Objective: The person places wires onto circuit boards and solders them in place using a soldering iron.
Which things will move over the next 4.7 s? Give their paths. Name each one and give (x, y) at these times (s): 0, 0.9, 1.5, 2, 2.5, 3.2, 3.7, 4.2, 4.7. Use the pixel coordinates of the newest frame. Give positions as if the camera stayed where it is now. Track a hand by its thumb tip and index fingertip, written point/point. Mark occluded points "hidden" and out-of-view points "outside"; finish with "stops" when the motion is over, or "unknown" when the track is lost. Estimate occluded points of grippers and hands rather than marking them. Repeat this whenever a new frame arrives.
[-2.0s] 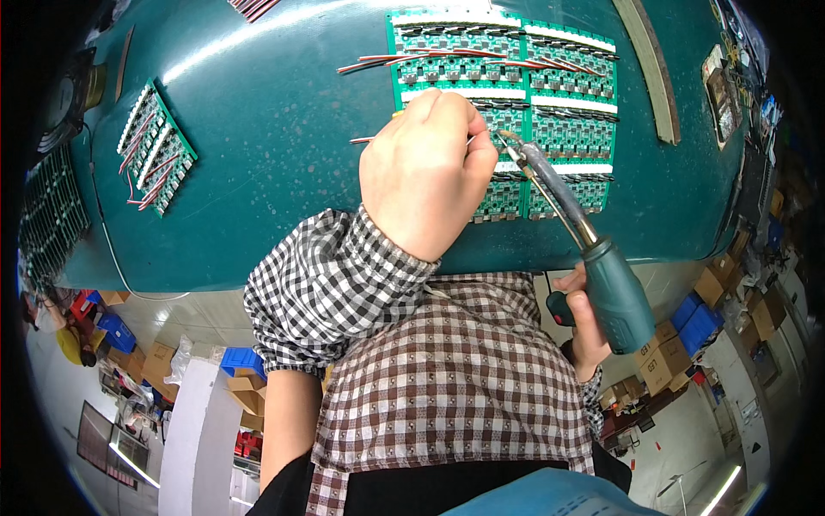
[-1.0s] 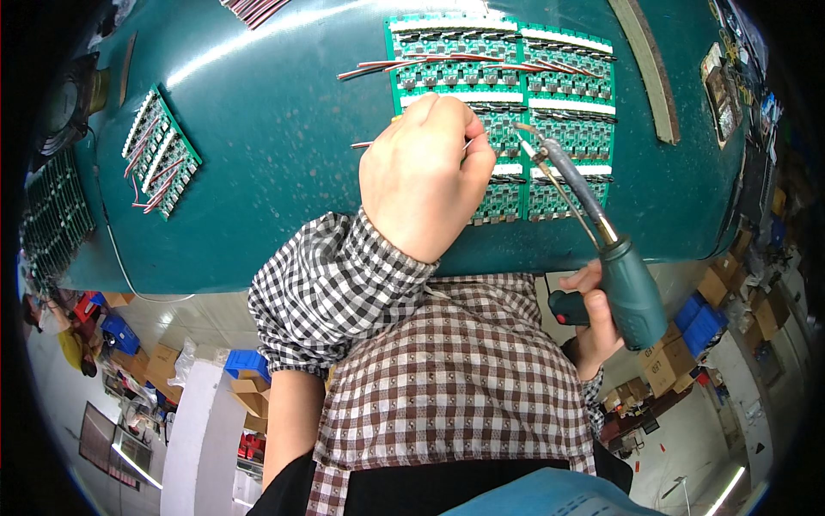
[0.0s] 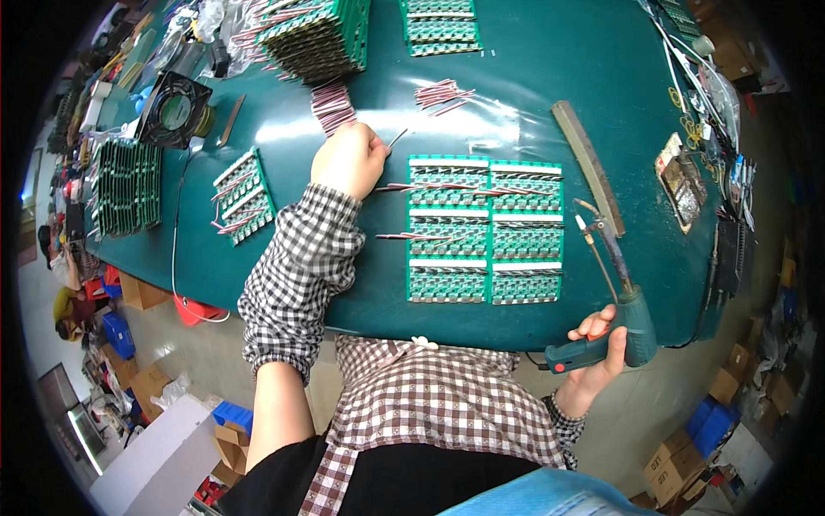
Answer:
green soldering gun: (629, 302) (615, 321) (604, 326) (589, 328) (571, 333) (561, 332) (558, 331) (562, 332) (703, 339)
red, white and black wire: (394, 139) (438, 216) (454, 230) (466, 241) (463, 244) (464, 241) (467, 241) (457, 244) (446, 246)
left hand: (384, 146)/(370, 146) (427, 218)/(428, 207) (462, 237)/(460, 234) (466, 239)/(463, 236) (466, 237)/(461, 235) (466, 237)/(462, 233) (466, 238)/(462, 233) (466, 237)/(462, 233) (455, 243)/(449, 238)
right hand: (624, 326)/(606, 308) (604, 349)/(591, 325) (591, 355)/(587, 325) (572, 357)/(572, 331) (544, 362)/(554, 343) (523, 362)/(548, 341) (520, 360)/(542, 344) (526, 359)/(547, 342) (679, 344)/(684, 327)

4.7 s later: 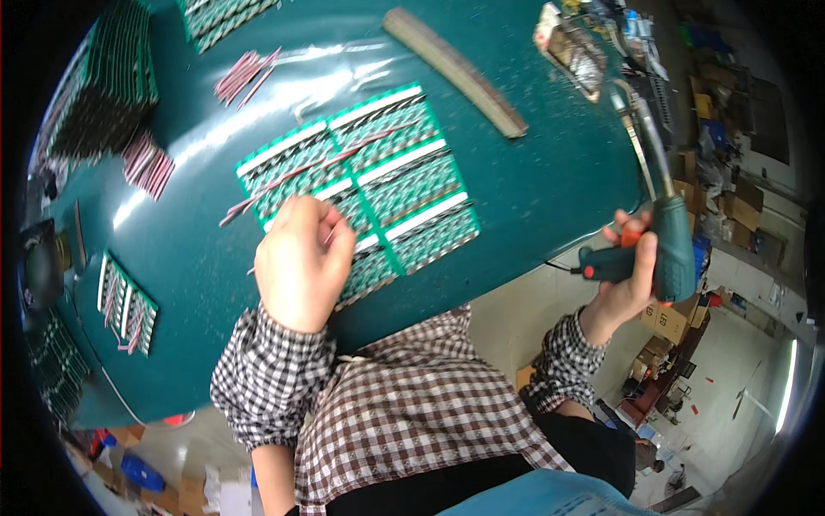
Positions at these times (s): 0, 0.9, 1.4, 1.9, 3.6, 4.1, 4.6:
green soldering gun: (669, 215) (547, 246) (515, 265) (508, 267) stops
left hand: (338, 225)/(328, 224) (346, 213)/(340, 214) stops
right hand: (644, 229)/(641, 207) (538, 294)/(528, 261) (487, 318)/(501, 276) (482, 318)/(494, 286) stops

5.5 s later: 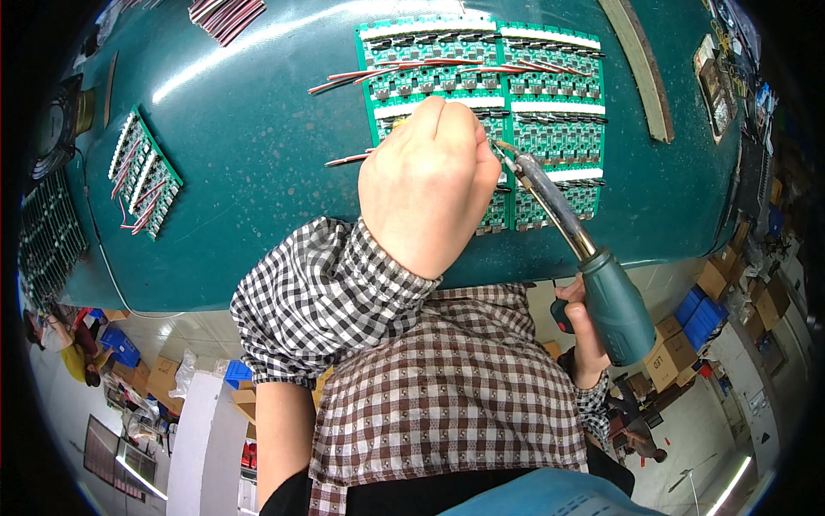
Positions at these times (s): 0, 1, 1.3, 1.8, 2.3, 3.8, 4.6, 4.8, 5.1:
green soldering gun: (598, 266) (625, 259) (602, 266) (592, 265) (592, 265) (674, 160) (657, 154) (652, 145) (671, 161)
right hand: (555, 305)/(583, 274) (592, 300)/(599, 261) (562, 305)/(583, 267) (551, 305)/(568, 278) (552, 303)/(569, 278) (675, 187)/(655, 159) (649, 165)/(628, 142) (645, 158)/(631, 138) (671, 176)/(646, 153)

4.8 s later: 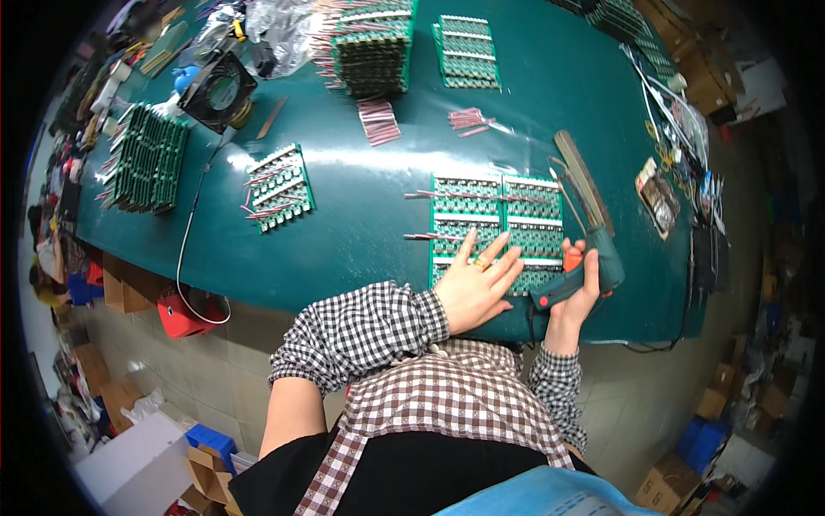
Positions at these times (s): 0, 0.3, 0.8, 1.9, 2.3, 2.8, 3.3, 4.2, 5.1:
green soldering gun: (598, 243) (613, 250) (603, 246) (606, 248) (607, 248) (613, 274) (609, 300) (602, 313) (604, 309)
red, white and black wire: hidden hidden hidden (433, 154) (443, 163) (488, 226) (491, 240) hidden (494, 249)
left hand: (504, 307)/(522, 263) (486, 267)/(499, 232) (462, 139)/(453, 139) (424, 158)/(416, 152) (435, 160)/(427, 158) (477, 228)/(479, 221) (487, 241)/(485, 235) (493, 247)/(494, 242) (499, 247)/(499, 242)
right hand: (594, 251)/(585, 243) (614, 259)/(597, 251) (607, 253)/(590, 247) (607, 256)/(588, 246) (611, 261)/(590, 251) (617, 298)/(595, 278) (603, 325)/(592, 304) (591, 337)/(586, 320) (596, 335)/(592, 314)

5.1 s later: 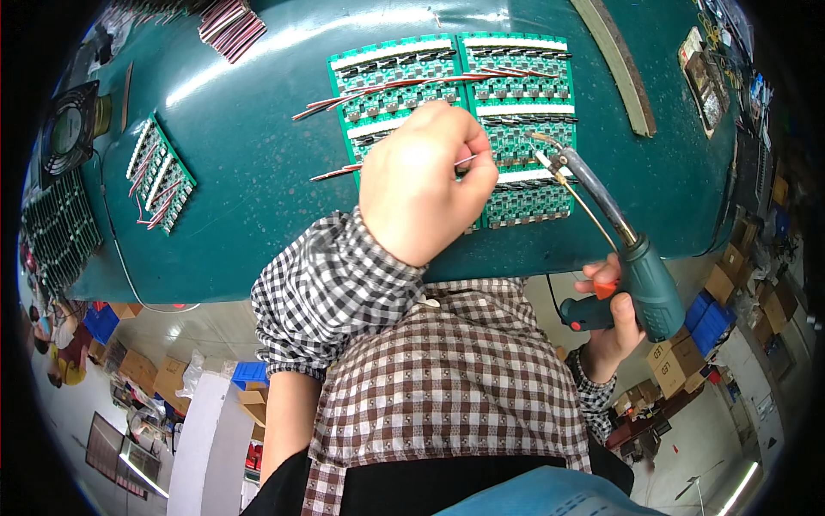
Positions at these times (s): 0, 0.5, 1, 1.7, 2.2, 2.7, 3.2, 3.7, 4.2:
green soldering gun: (637, 252) (619, 257) (604, 260) (592, 258) stops
right hand: (622, 298)/(619, 247) (596, 305)/(596, 270) (567, 302)/(594, 265) (552, 299)/(573, 276) (549, 296)/(576, 275) (555, 298)/(579, 272) stops

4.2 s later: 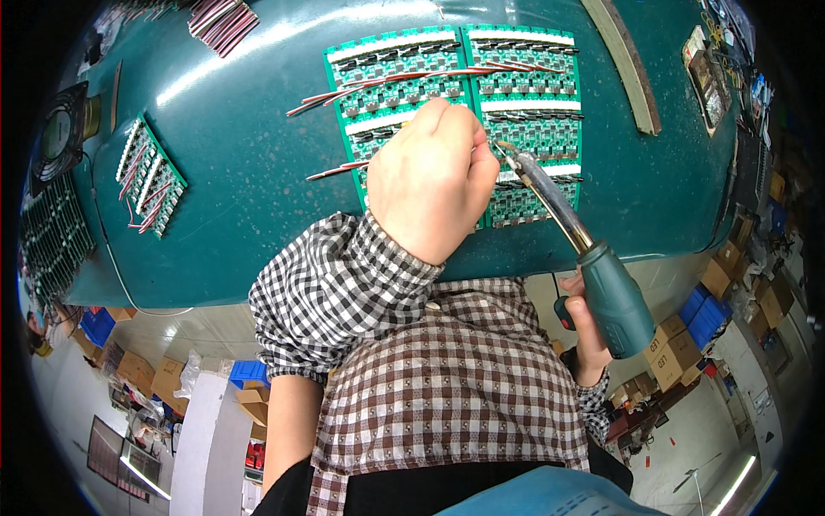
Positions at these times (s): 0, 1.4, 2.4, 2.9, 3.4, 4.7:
green soldering gun: (596, 258) (598, 261) (594, 259) (592, 259) (598, 260) (619, 128)
right hand: (557, 301)/(581, 271) (558, 301)/(581, 273) (555, 301)/(583, 269) (553, 300)/(579, 271) (558, 303)/(585, 270) (618, 145)/(593, 135)

